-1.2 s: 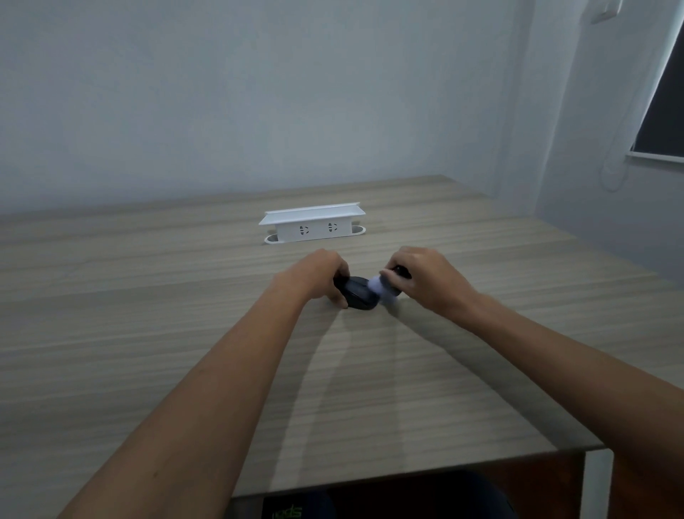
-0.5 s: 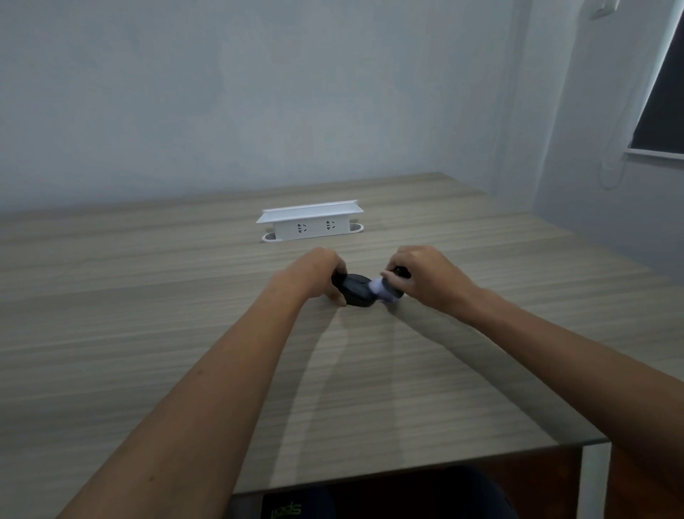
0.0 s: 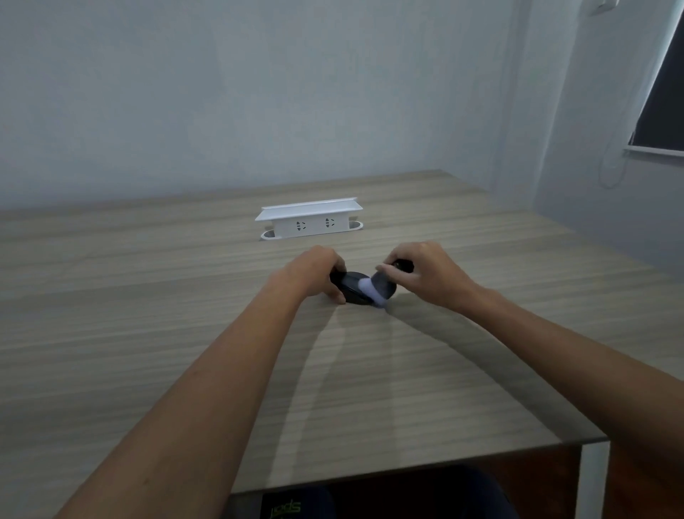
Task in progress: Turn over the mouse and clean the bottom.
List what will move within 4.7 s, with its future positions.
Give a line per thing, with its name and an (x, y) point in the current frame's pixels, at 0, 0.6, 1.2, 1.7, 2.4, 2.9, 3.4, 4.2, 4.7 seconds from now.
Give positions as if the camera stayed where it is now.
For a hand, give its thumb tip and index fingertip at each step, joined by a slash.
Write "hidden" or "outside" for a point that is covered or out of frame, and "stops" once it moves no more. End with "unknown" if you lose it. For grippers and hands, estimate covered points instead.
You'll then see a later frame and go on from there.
small brush with black handle and white bristles: (384, 282) (380, 279) (384, 274) (369, 271) (362, 276) (357, 275) (379, 268) (375, 276) (369, 282)
left hand: (341, 301)/(341, 275) (343, 300)/(341, 276) (350, 299)/(334, 283) (346, 296)/(343, 285) (351, 297)/(337, 290) (350, 295)/(336, 292) (353, 296)/(337, 292) (341, 272)/(348, 278) (340, 270)/(349, 273)
right hand: (383, 267)/(387, 275) (377, 263)/(380, 270) (380, 260)/(382, 267) (369, 260)/(372, 265) (359, 265)/(361, 268) (349, 263)/(357, 266) (374, 252)/(379, 256) (384, 276)/(386, 276) (380, 286)/(383, 281)

